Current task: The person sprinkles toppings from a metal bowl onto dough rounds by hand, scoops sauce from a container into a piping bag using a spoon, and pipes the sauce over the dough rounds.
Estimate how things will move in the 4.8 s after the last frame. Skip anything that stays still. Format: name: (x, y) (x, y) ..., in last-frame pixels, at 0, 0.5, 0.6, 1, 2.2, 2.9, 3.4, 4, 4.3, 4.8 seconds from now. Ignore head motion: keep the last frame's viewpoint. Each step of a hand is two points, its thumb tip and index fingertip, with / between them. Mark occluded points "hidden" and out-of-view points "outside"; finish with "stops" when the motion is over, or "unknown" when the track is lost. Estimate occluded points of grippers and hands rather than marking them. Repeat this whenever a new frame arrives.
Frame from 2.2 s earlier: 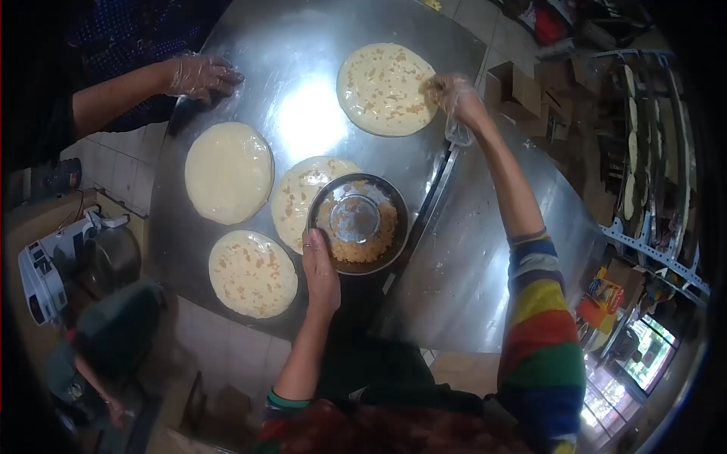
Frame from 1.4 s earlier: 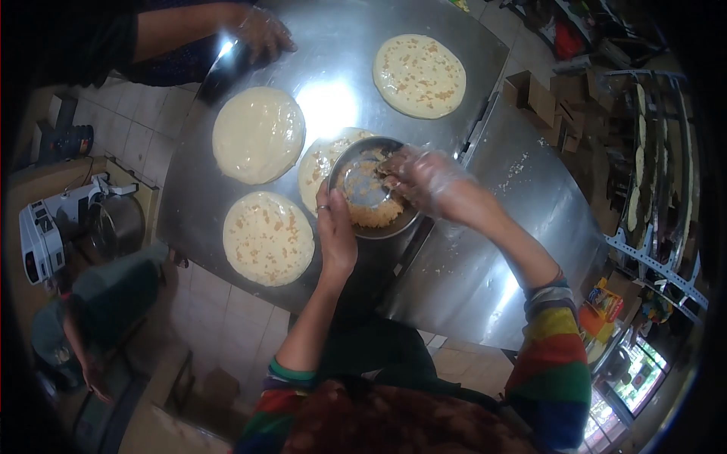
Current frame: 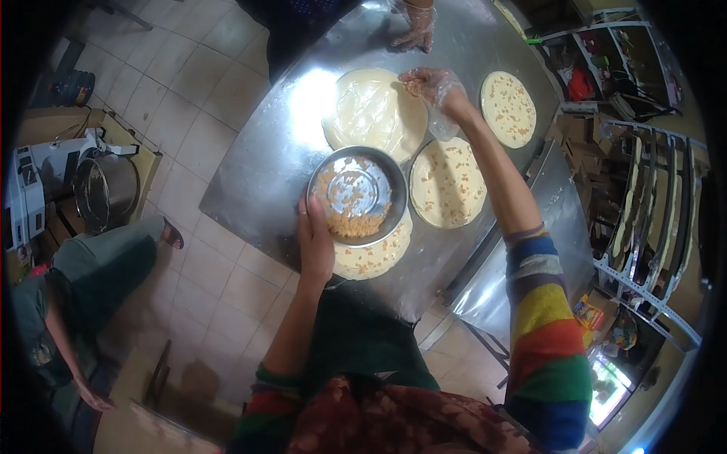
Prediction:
metal bowl of toppings: (358, 196) (318, 215) (317, 217) (314, 221) (312, 221) (315, 224) (312, 227) (314, 220) (322, 205) (332, 194)
left hand: (310, 198)/(319, 186) (268, 224)/(286, 212) (268, 226)/(284, 214) (264, 228)/(281, 218) (264, 229)/(283, 218) (265, 231)/(284, 219) (263, 234)/(281, 220) (264, 226)/(280, 213) (278, 213)/(284, 197) (289, 197)/(295, 184)
right hand: (405, 86)/(402, 81) (355, 80)/(350, 81) (357, 86)/(348, 96) (360, 133)/(354, 132) (410, 115)/(402, 111) (419, 133)/(413, 126) (389, 124)/(380, 122) (398, 131)/(386, 133) (348, 193)/(341, 182) (344, 183)/(335, 172)

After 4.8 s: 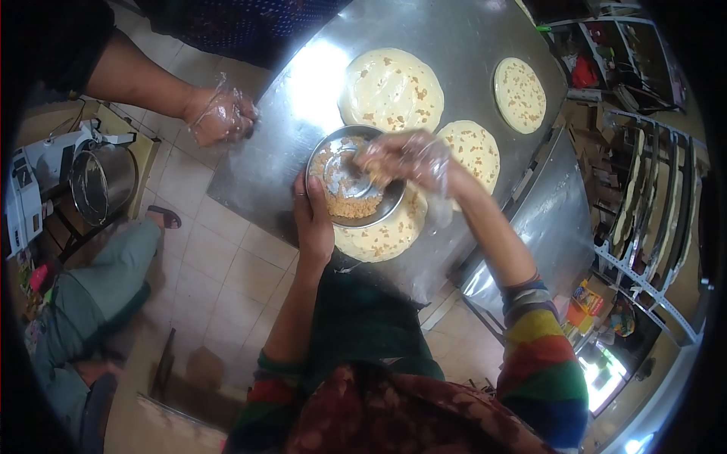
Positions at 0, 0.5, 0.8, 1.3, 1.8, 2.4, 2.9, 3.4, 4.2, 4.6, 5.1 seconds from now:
metal bowl of toppings: (353, 176) (327, 191) (329, 189) (338, 188) (367, 173) (393, 160) (378, 170) (344, 195) (339, 202) (338, 206) (337, 209)
left hand: (310, 180)/(314, 166) (280, 199)/(287, 185) (281, 196)/(289, 182) (290, 194)/(298, 180) (327, 175)/(324, 160) (357, 161)/(353, 147) (337, 170)/(338, 158) (298, 200)/(304, 188) (291, 208)/(297, 194) (291, 212)/(296, 199) (291, 216)/(294, 202)
right hand: (373, 166)/(361, 155) (382, 71)/(377, 71) (409, 92)/(395, 83) (410, 102)/(401, 95) (376, 188)/(368, 173) (386, 181)/(385, 172) (446, 91)/(441, 86) (415, 57)/(409, 51) (420, 91)/(408, 98) (413, 100)/(410, 98) (400, 137)/(392, 142)

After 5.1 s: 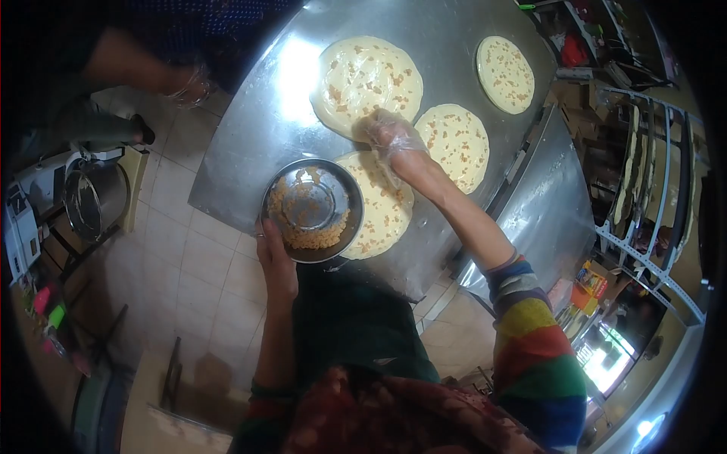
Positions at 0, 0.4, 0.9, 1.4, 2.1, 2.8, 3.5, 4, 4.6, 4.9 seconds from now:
metal bowl of toppings: (312, 210) (313, 213) (327, 205) (355, 179) (326, 186) (394, 233) (479, 376) (501, 384) (518, 368) (525, 352)
left hand: (264, 221)/(270, 206) (266, 223)/(272, 207) (283, 211)/(283, 194) (313, 183)/(309, 167) (277, 191)/(286, 176) (342, 225)/(341, 201) (484, 364)/(474, 354) (510, 374)/(504, 364) (539, 353)/(546, 339) (541, 343)/(554, 330)
right hand: (373, 127)/(366, 133) (402, 114)/(397, 114) (405, 144)/(388, 146) (362, 188)/(359, 185) (411, 71)/(403, 64) (468, 176)/(453, 169) (486, 387)/(489, 382) (502, 391)/(499, 385) (512, 373)/(509, 371) (519, 359)/(515, 357)

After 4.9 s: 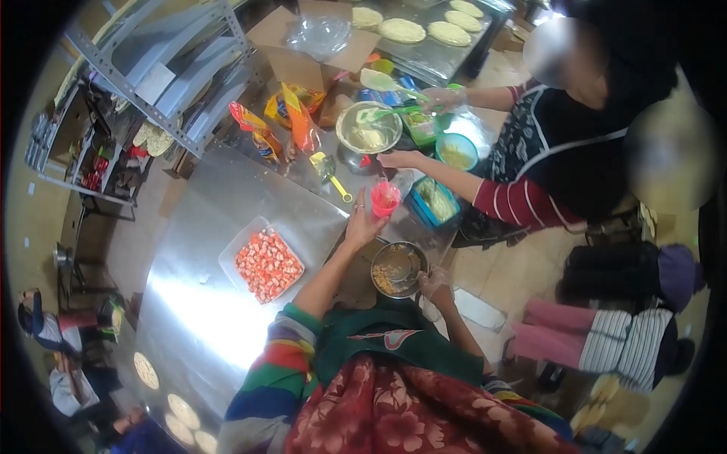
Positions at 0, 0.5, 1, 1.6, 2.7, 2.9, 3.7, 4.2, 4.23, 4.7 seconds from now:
metal bowl of toppings: (399, 269) (360, 235) (346, 180) (361, 169) stops
clear plastic piping bag: (390, 190) (395, 185) (387, 184) (387, 184) (384, 187) (383, 188) (381, 213) stops
left hand: (387, 219)/(359, 186) (401, 208)/(382, 178) (349, 183)/(332, 162) (348, 212)/(333, 182) (346, 167)/(332, 157) (379, 181)/(372, 184) (361, 196)/(363, 197) (375, 189)/(372, 188) (376, 189)/(373, 187) (355, 197)/(358, 196)
right hand: (421, 272)/(426, 268) (379, 243)/(382, 245) (354, 198)/(343, 196) (357, 189)/(347, 191) (367, 163)/(368, 152) (402, 172)/(390, 154) (403, 215)/(401, 214) (390, 201)/(395, 203) (393, 200)/(396, 203) (415, 195)/(411, 195)

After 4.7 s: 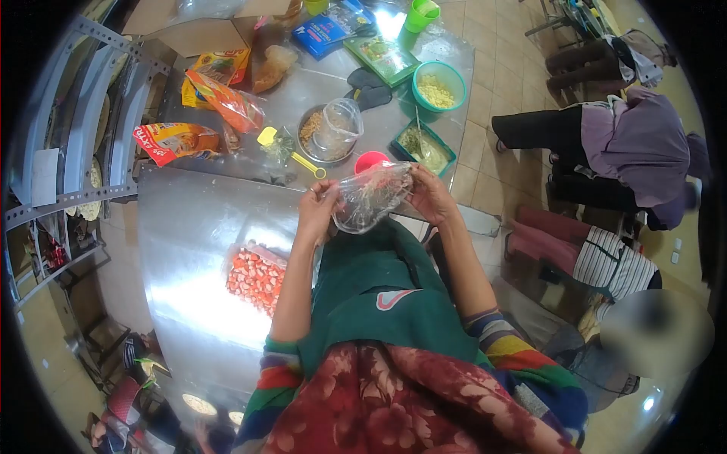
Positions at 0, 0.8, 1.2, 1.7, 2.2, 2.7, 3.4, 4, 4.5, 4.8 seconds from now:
clear plastic piping bag: (369, 196) (377, 174) (375, 178) (371, 176) stops
metal spoon: (419, 128) (419, 128) (419, 128) (419, 128) (419, 128) (436, 144) (419, 134) (426, 136) (426, 146) (425, 139)
left hand: (336, 187)/(337, 181) (347, 158)/(357, 158) (350, 163)/(362, 165) (334, 165)/(346, 163) (396, 208)/(397, 210) (426, 171)/(419, 173) stops
right hand: (411, 168)/(406, 168) (400, 162)/(390, 161) (395, 166)/(391, 170) (404, 176)/(391, 177) (429, 120)/(417, 113) (463, 143)/(449, 139) (447, 142)/(432, 136) (455, 139)/(438, 138) (447, 144)/(431, 141) (446, 140)/(432, 136)

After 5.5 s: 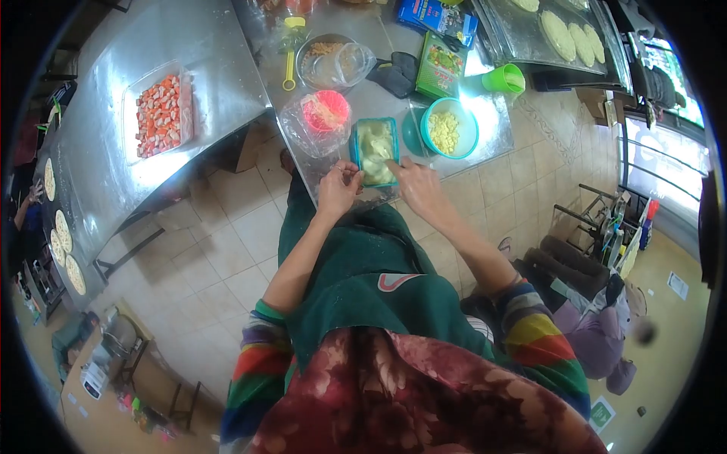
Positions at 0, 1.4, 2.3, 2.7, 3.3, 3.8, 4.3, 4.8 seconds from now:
metal spoon: (384, 160) (388, 140) (390, 143) (388, 131) (393, 165) (391, 134) (396, 149) (389, 164)
right hand: (401, 171)/(393, 159) (402, 161)/(396, 151) (408, 160)/(399, 149) (407, 150)/(400, 140) (411, 183)/(402, 166) (408, 152)/(397, 138) (412, 174)/(407, 164) (405, 175)/(399, 167)

